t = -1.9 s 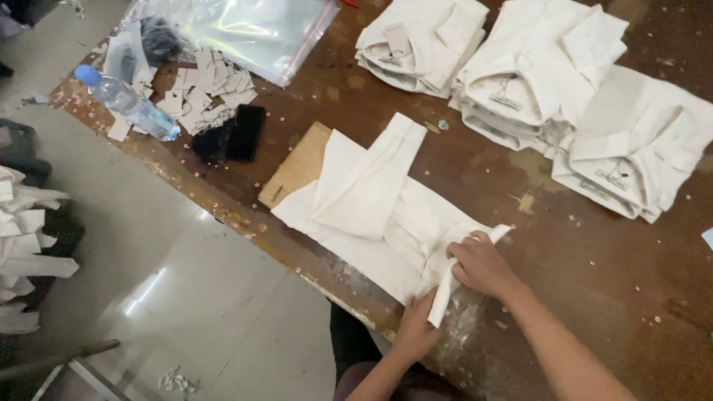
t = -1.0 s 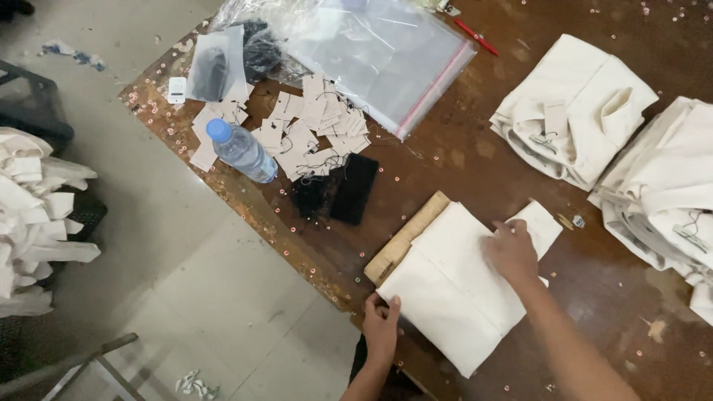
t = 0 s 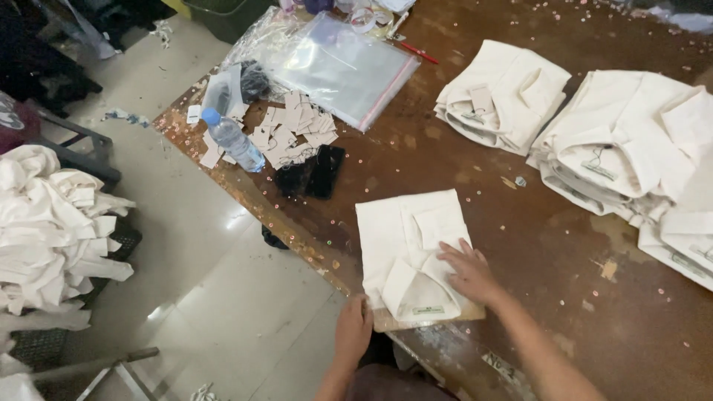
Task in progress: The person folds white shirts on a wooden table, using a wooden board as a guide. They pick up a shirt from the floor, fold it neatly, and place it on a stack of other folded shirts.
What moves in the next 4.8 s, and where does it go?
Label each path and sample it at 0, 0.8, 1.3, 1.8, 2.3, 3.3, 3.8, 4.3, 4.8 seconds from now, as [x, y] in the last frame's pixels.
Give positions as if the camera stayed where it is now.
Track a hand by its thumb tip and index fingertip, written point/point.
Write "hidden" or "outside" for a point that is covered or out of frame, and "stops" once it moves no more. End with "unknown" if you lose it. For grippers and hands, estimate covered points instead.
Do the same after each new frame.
white collared shirt: [414, 256] [434, 251] [427, 246] [391, 220] [416, 233] stops
wooden folding board: [429, 316] [489, 314] [593, 320] [593, 331] stops
beige paper hang tag: hidden hidden hidden hidden [280, 112] [355, 196] [404, 251] [378, 236] [294, 164]
left hand: [367, 306]/[369, 301] [418, 304]/[416, 304] [407, 296]/[409, 305] [338, 241]/[326, 250] [290, 115]/[287, 114] [363, 192]/[370, 186] [408, 250]/[417, 252] [379, 233]/[378, 241] [289, 159]/[297, 154]
right hand: [447, 275]/[436, 261] [521, 363]/[525, 353] [580, 353]/[603, 339] [353, 251]/[363, 234] [351, 218]/[360, 202] [370, 241]/[381, 223] [420, 262]/[424, 244] [386, 250]/[391, 236] [366, 230]/[371, 228]

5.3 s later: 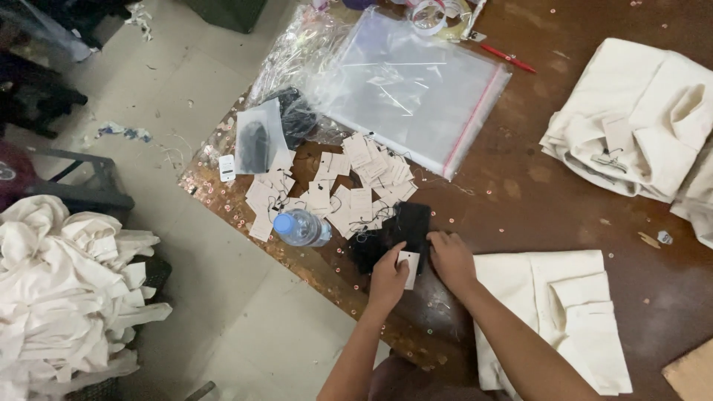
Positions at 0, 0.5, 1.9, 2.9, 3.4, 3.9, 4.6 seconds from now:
white collared shirt: [548, 321] [548, 321] [548, 321] [548, 321] [556, 323] [544, 285] [541, 282]
beige paper hang tag: [409, 268] [477, 307] [611, 395] [615, 388] hidden hidden outside
black tag string: hidden [494, 303] [621, 399] outside hidden hidden hidden
left hand: [405, 261]/[404, 242] [476, 299]/[469, 279] [617, 400]/[609, 387] outside outside [577, 398]/[576, 364] [555, 370]/[557, 363]
right hand: [435, 249]/[430, 236] [504, 313]/[501, 300] outside [625, 396]/[612, 393] [641, 387]/[625, 391] outside/[670, 390] [589, 398]/[583, 398]

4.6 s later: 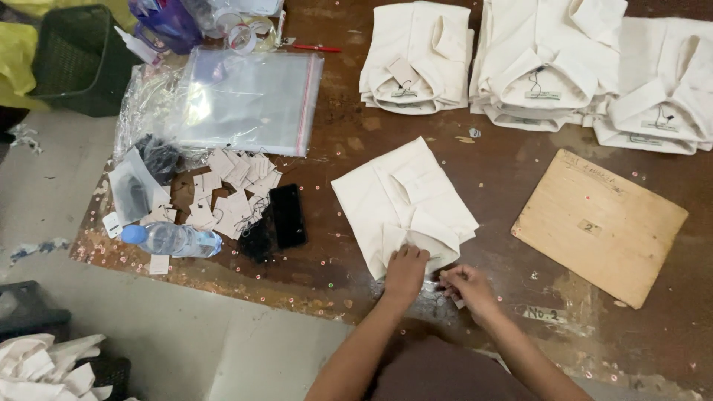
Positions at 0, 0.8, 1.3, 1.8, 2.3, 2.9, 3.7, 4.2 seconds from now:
white collared shirt: [403, 207] [414, 224] stops
beige paper hang tag: [457, 299] hidden hidden hidden [451, 303] [444, 295] stops
left hand: [422, 267]/[423, 261] [429, 279]/[440, 273] [424, 258]/[423, 262] [406, 250]/[407, 251] [415, 256]/[410, 242] [430, 272]/[433, 256] [433, 275]/[441, 261] [437, 273]/[436, 259]
right hand: [442, 273]/[444, 277] [437, 281]/[434, 283] [451, 290]/[449, 278] [450, 304]/[449, 296] [452, 291]/[447, 286] [440, 275]/[439, 272] stops

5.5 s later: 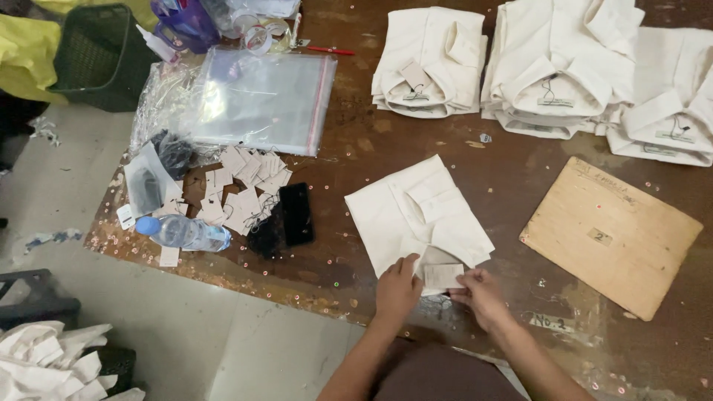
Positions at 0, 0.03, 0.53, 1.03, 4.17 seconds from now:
white collared shirt: [419, 224] [419, 224] [416, 225] [398, 213] hidden
left hand: [414, 277]/[416, 255] [416, 278]/[420, 257] [392, 275]/[378, 261] [390, 230]/[371, 220] outside
right hand: [460, 277]/[462, 275] [456, 275]/[458, 273] [454, 247]/[452, 245] [429, 193]/[432, 196] outside

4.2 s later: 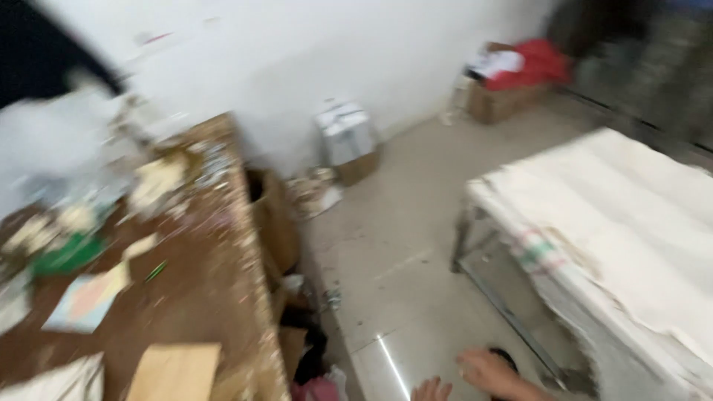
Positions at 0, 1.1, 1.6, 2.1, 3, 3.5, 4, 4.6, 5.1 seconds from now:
wooden folding board: [175, 374] [175, 374] [175, 374] [175, 374] [175, 374] [175, 374] [175, 374] [175, 374] [146, 374]
white collared shirt: [618, 234] [671, 203] [491, 250] outside [182, 376] outside outside outside outside
left hand: [458, 398]/[453, 373] [529, 206]/[534, 206] [359, 323]/[357, 322] outside outside outside outside outside outside
right hand: [463, 366]/[457, 352] [656, 311]/[652, 318] [514, 357]/[507, 340] [375, 362]/[374, 362] [109, 349]/[85, 357] outside outside outside outside/[126, 389]

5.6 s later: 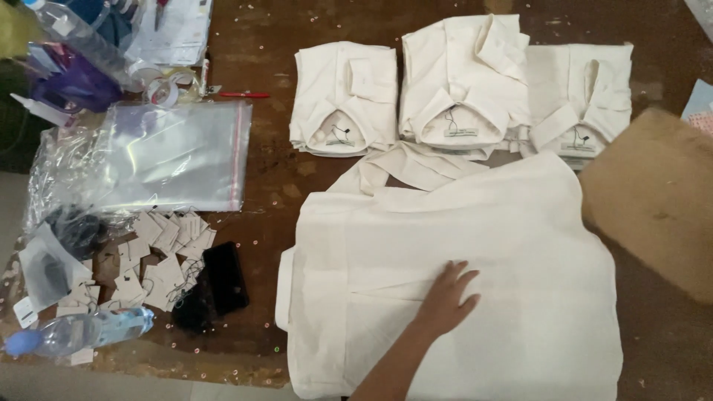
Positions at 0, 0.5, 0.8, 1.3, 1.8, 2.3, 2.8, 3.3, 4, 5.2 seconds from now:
wooden folding board: [657, 200] [368, 317] [316, 300] [320, 294] stops
white collared shirt: [451, 278] [448, 291] [448, 291] [448, 291] [448, 291] [457, 308] [458, 283] [454, 269] [454, 269] [462, 278]
left hand: [474, 298]/[474, 273] [246, 346]/[256, 331] [255, 337]/[253, 320] [262, 331]/[258, 314] outside/[295, 396] outside [312, 305]/[298, 290] [374, 385]/[380, 355] [367, 384]/[368, 359] [339, 337]/[345, 323]
right hand: [665, 207]/[668, 215] [400, 258]/[405, 258] [330, 251]/[342, 241] outside/[490, 393] outside outside [550, 373]/[584, 368] [375, 388]/[384, 359] [611, 369]/[635, 356] [420, 237]/[423, 212]

